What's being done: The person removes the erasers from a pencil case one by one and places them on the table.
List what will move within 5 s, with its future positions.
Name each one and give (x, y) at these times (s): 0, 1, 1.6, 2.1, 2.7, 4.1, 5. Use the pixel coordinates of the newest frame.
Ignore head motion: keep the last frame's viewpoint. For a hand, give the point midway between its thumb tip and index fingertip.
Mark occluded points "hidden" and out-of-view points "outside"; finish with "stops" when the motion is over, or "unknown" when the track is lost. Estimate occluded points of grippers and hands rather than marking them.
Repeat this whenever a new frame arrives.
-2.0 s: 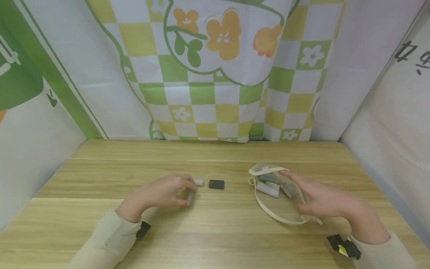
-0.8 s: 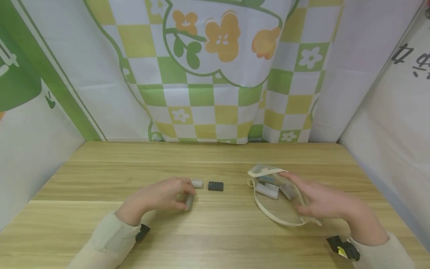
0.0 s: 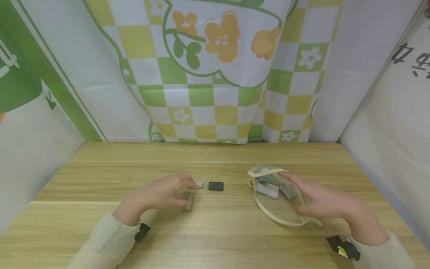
left hand: (190, 195) (214, 187) (229, 183) (244, 185) (256, 190) (269, 199) (262, 199)

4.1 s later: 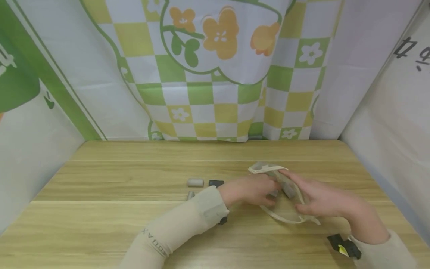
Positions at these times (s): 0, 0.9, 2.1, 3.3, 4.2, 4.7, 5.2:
long light gray eraser: (273, 193) (269, 198) (274, 205) (272, 209) (263, 207) (253, 204) (245, 198)
left hand: (269, 197) (263, 197) (270, 207) (268, 211) (259, 209) (251, 206) (245, 199)

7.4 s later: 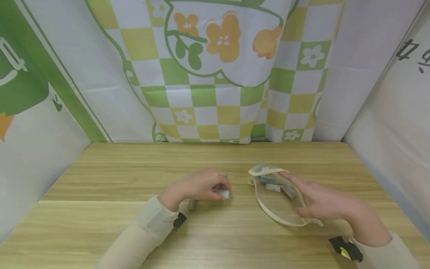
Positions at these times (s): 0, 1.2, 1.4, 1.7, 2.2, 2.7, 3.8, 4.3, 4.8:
long light gray eraser: (222, 194) (220, 197) (220, 197) (222, 197) (221, 200) (221, 200) (210, 196) stops
left hand: (221, 194) (217, 196) (217, 197) (218, 197) (217, 200) (218, 198) (253, 190) (268, 195) (280, 200)

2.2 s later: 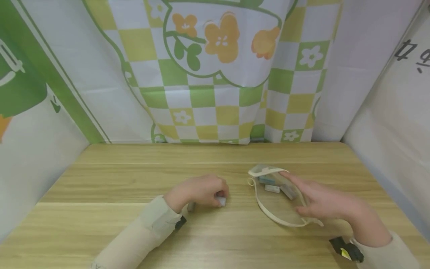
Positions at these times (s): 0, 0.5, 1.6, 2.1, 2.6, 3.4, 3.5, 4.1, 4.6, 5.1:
long light gray eraser: (220, 201) (220, 200) (205, 197) stops
wide gray eraser: (289, 192) (289, 192) (289, 192) (289, 192) (289, 192) (288, 196) (288, 196) (289, 197) (291, 200) (289, 206)
left hand: (217, 201) (218, 199) (253, 191) (268, 195) (280, 200) (282, 198) (282, 197) (282, 199) (281, 200) (282, 205)

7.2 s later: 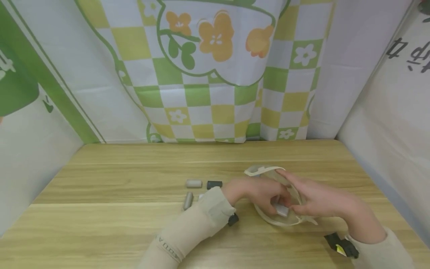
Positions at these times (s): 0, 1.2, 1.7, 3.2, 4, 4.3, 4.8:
wide gray eraser: (280, 209) (274, 207) (264, 200) (229, 196) (218, 197) (212, 200) (211, 202)
left hand: (273, 206) (268, 205) (258, 198) (226, 195) (215, 196) (209, 199) (208, 201)

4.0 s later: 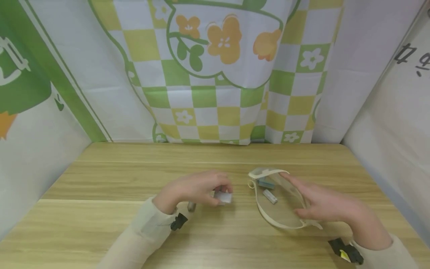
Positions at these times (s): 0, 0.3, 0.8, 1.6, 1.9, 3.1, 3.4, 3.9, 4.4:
wide gray eraser: (223, 197) (217, 200) (216, 202) (213, 207) (213, 209) (213, 212) stops
left hand: (219, 197) (214, 199) (213, 201) (210, 206) (211, 207) (210, 209) (210, 210) (210, 210) (221, 203)

